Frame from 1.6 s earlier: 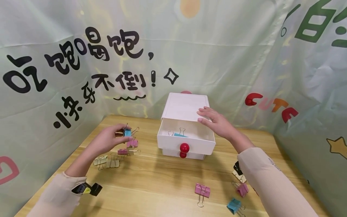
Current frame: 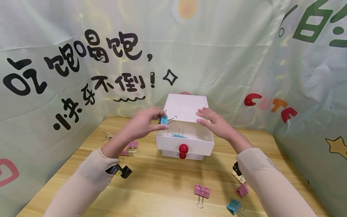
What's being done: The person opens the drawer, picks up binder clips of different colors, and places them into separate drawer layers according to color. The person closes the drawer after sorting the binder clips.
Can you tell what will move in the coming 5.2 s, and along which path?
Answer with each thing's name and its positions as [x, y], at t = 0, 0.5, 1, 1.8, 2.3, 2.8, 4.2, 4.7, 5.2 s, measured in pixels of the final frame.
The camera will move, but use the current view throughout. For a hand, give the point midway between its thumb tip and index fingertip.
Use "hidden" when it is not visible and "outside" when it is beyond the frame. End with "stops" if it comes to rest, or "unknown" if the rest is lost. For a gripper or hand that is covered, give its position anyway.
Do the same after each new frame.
blue binder clip: [164, 121] [171, 126] [173, 128] stops
left hand: [170, 124] [178, 128] [179, 130] [168, 128] [149, 130] [126, 136] [94, 171] [93, 177] [87, 185]

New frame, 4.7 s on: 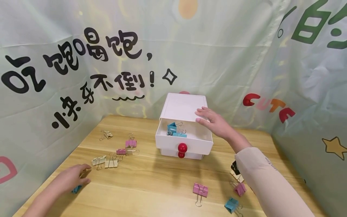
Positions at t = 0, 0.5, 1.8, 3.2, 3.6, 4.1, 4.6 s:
blue binder clip: [76, 189] [77, 182] [96, 152] [147, 120] [163, 118] [176, 122] [185, 127]
left hand: [92, 175] [86, 184] [105, 150] [153, 120] [169, 117] [186, 121] [195, 128]

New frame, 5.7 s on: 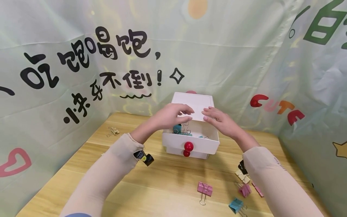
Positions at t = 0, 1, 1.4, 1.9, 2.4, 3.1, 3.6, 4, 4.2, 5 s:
left hand: [195, 116] [184, 107] [184, 110] [184, 110] [185, 112] stops

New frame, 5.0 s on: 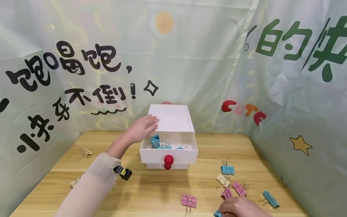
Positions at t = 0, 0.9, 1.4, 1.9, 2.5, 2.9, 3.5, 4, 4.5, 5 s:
blue binder clip: [218, 214] [217, 184] [212, 166] [201, 150] [188, 139] [180, 139] [176, 145] stops
right hand: [223, 216] [223, 187] [218, 169] [210, 152] [194, 140] [185, 138] [181, 139] [191, 137] [206, 139] [217, 143]

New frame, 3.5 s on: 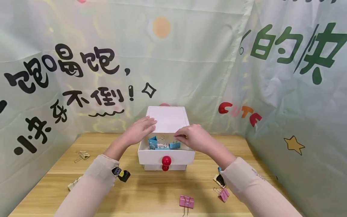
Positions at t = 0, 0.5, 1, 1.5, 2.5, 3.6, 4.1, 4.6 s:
blue binder clip: [220, 169] [220, 169] [220, 169] [220, 169] [220, 169] [224, 170] [222, 169] [223, 157]
right hand: [178, 140] [189, 138] [203, 139] [214, 144] [226, 154] [226, 164] [228, 164] [228, 154]

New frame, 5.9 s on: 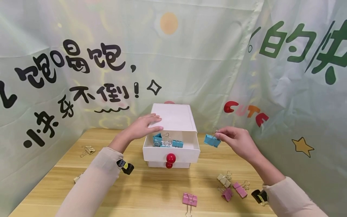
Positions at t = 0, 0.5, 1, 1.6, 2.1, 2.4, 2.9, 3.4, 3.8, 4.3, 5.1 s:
blue binder clip: [212, 140] [206, 137] [194, 137] [188, 143] [192, 145] [187, 145] stops
right hand: [219, 137] [214, 133] [200, 133] [191, 140] [191, 140] [194, 137] [202, 137] [217, 143] [226, 146] [232, 154] [253, 178]

